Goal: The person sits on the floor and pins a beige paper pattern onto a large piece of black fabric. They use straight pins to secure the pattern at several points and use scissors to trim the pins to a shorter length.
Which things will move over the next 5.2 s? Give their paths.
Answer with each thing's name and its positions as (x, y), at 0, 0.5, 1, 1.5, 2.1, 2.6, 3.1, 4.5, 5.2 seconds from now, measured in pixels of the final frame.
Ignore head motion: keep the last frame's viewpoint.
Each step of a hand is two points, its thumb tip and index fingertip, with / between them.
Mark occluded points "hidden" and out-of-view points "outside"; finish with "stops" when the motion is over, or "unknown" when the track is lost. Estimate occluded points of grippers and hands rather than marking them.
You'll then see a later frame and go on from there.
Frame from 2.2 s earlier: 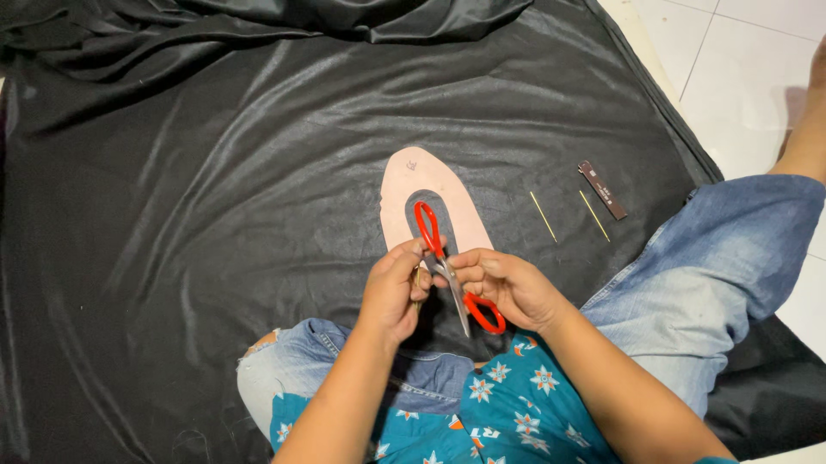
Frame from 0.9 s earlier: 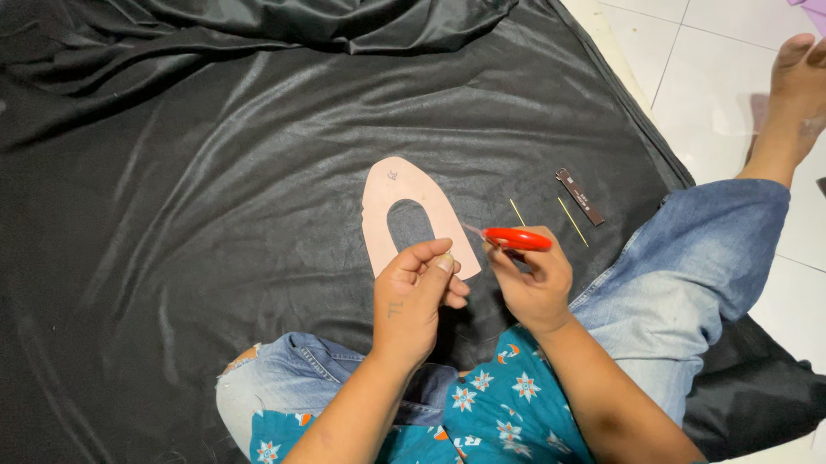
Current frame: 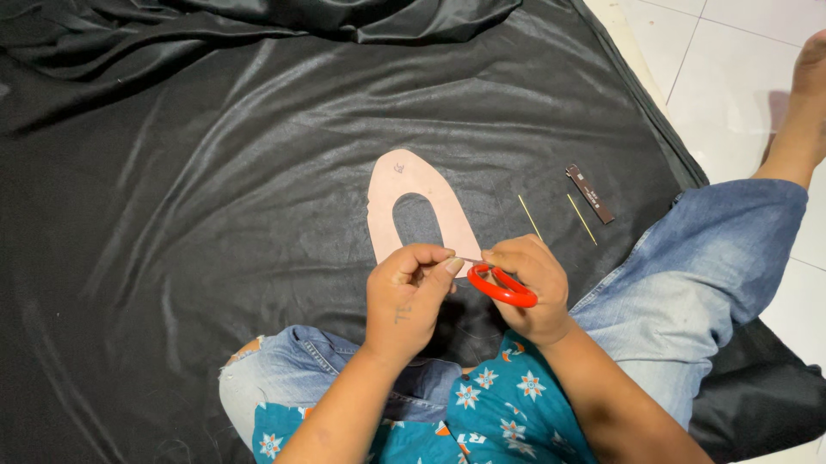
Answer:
right hand: (482, 272)/(488, 257) (481, 273)/(485, 259) (478, 273)/(486, 260) (476, 270)/(485, 257) (478, 275)/(483, 264) (476, 276)/(482, 266) (471, 275)/(481, 266) (468, 277)/(477, 267) (467, 281)/(471, 270)

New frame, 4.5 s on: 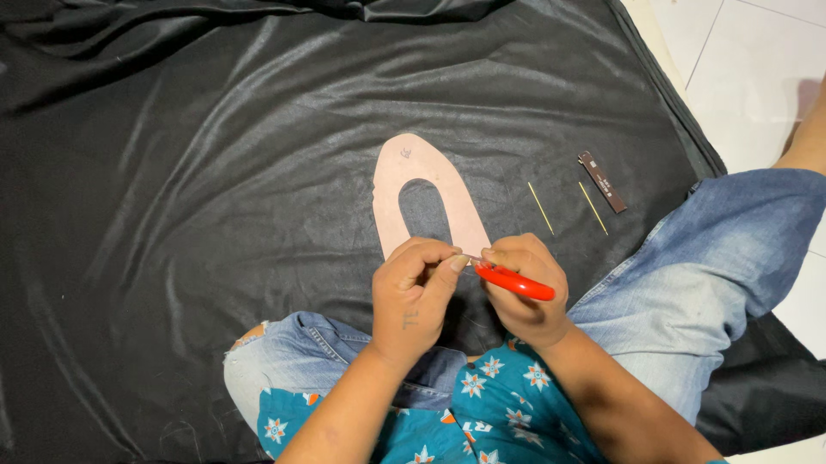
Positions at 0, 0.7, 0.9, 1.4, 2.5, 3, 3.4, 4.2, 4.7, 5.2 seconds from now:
red-handled scissors: (498, 273) (494, 268) (499, 270) (495, 276) (496, 267) (494, 268) (491, 268) (486, 260) (652, 147) outside
thin gold pin-like stick: hidden hidden hidden hidden hidden hidden hidden hidden (414, 297) (442, 278)
left hand: (460, 261)/(457, 260) (455, 262)/(453, 261) (457, 262)/(459, 261) (456, 264)/(455, 263) (460, 255)/(464, 250) (457, 258)/(459, 255) (457, 254)/(456, 250) (450, 254)/(452, 253) (419, 260)/(418, 256) (427, 254)/(429, 255)
right hand: (477, 266)/(488, 257) (475, 270)/(481, 259) (473, 271)/(482, 261) (476, 273)/(484, 260) (478, 264)/(486, 254) (476, 268)/(482, 256) (478, 268)/(482, 252) (471, 267)/(473, 258) (652, 120)/(654, 137) outside

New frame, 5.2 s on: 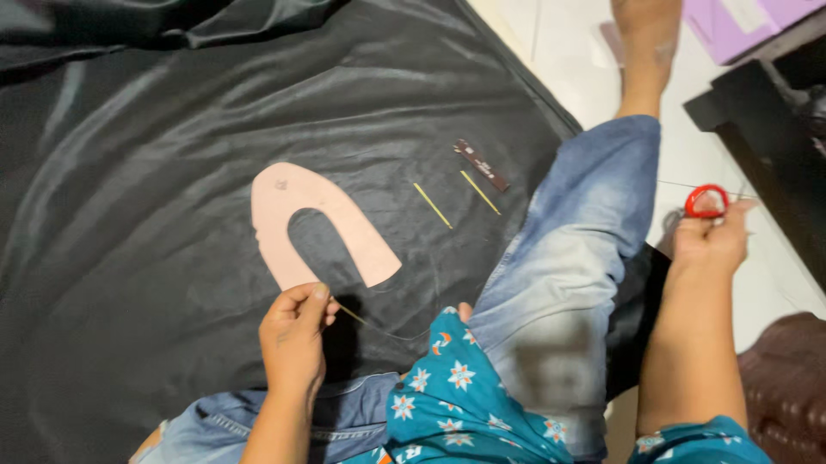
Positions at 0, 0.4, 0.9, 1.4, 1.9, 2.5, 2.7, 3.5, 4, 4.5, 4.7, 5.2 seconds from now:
red-handled scissors: (723, 210) (717, 206) (701, 210) (687, 215) stops
thin gold pin-like stick: (343, 308) (325, 290) (390, 296) (323, 226) (265, 250) (269, 240) (265, 232) (257, 252) (259, 290) (260, 299) (254, 279) (242, 234)
left hand: (320, 289)/(324, 288) (297, 279)/(303, 277) (370, 287)/(368, 295) (329, 281)/(321, 290) (324, 292)/(315, 283) (320, 291)/(306, 276) (316, 289)/(301, 273) (327, 293)/(308, 274) (349, 288)/(314, 262) (345, 284)/(320, 259) (342, 285)/(302, 263) (305, 267)/(273, 250)
right hand: (754, 183)/(736, 181) (701, 191)/(703, 187) (422, 287)/(407, 257) (320, 232)/(318, 230) (261, 255)/(261, 250) (260, 242)/(262, 242) (264, 243)/(266, 232) (255, 255)/(257, 254) (259, 286)/(260, 290) (265, 304)/(264, 305) (246, 256)/(248, 259) (242, 229)/(242, 232)

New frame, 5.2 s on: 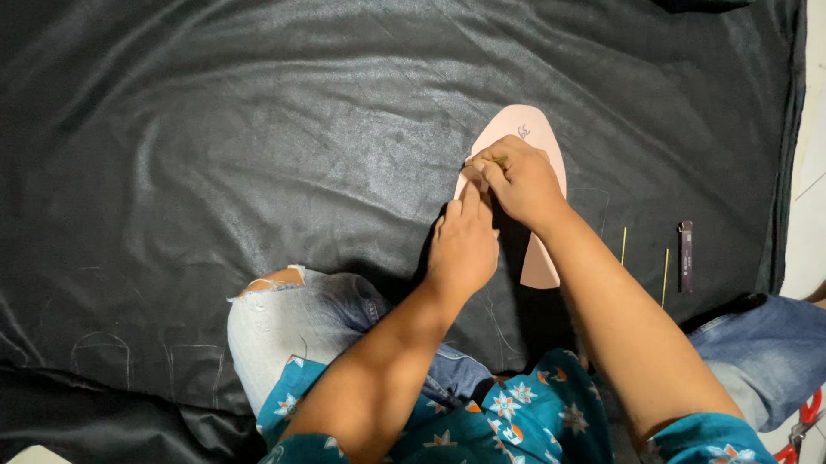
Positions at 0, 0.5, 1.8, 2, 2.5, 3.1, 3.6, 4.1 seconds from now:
thin gold pin-like stick: (478, 165) (484, 146) (492, 126) (491, 129) (511, 107) (521, 100) (543, 114) (518, 131)
left hand: (497, 237)/(480, 197) (477, 222)/(480, 189) (476, 219)/(479, 182) (476, 219)/(479, 183) (475, 219)/(479, 181) (475, 220)/(478, 182) (487, 211)/(490, 171) (503, 170)/(501, 145)
right hand: (484, 162)/(476, 162) (486, 148)/(481, 147) (492, 131)/(488, 129) (495, 128)/(492, 125) (509, 113)/(505, 107) (520, 103)/(518, 102) (545, 104)/(545, 104) (533, 131)/(529, 129)

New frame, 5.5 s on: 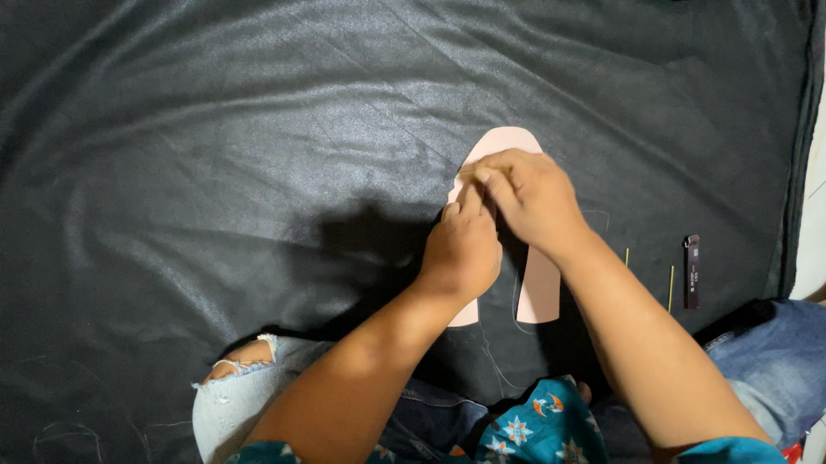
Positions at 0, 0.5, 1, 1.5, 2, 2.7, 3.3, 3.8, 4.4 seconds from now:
thin gold pin-like stick: (474, 174) (520, 127) (498, 147) (505, 143) (531, 131) (587, 242) (612, 322) (598, 327) (601, 336)
left hand: (488, 239)/(486, 188) (492, 238)/(487, 181) (490, 238)/(487, 183) (490, 241)/(487, 187) (490, 243)/(486, 184) (498, 248)/(495, 190) (550, 319)/(493, 239) (536, 325)/(494, 237) (530, 322)/(499, 254)
right hand: (489, 164)/(479, 165) (524, 129)/(522, 126) (507, 144)/(499, 143) (508, 149)/(502, 147) (529, 132)/(529, 132) (588, 253)/(586, 246) (619, 329)/(609, 316) (604, 337)/(593, 321) (614, 340)/(603, 327)

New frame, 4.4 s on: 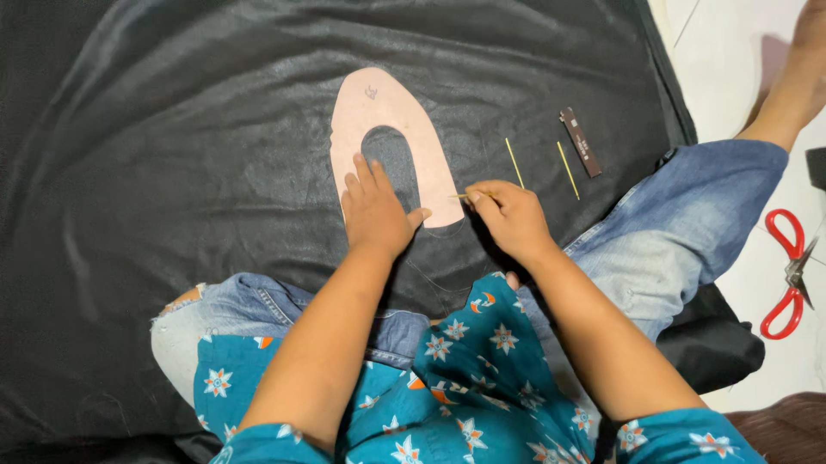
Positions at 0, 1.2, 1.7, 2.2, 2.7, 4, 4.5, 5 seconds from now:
thin gold pin-like stick: (470, 196) (459, 257) (467, 242) (517, 221) (489, 235) (460, 283) (486, 261) (489, 156)
left hand: (425, 213)/(373, 161) (459, 231)/(467, 232) (444, 243)/(440, 252) (456, 269)/(448, 280) (444, 257)/(448, 257) (322, 213)/(424, 183) (309, 205)/(415, 175) (446, 223)/(440, 167)
right hand: (477, 194)/(473, 190) (464, 270)/(449, 273) (483, 238)/(478, 237) (496, 224)/(490, 223) (480, 236)/(469, 234) (446, 286)/(441, 276) (466, 265)/(465, 254) (483, 159)/(479, 151)

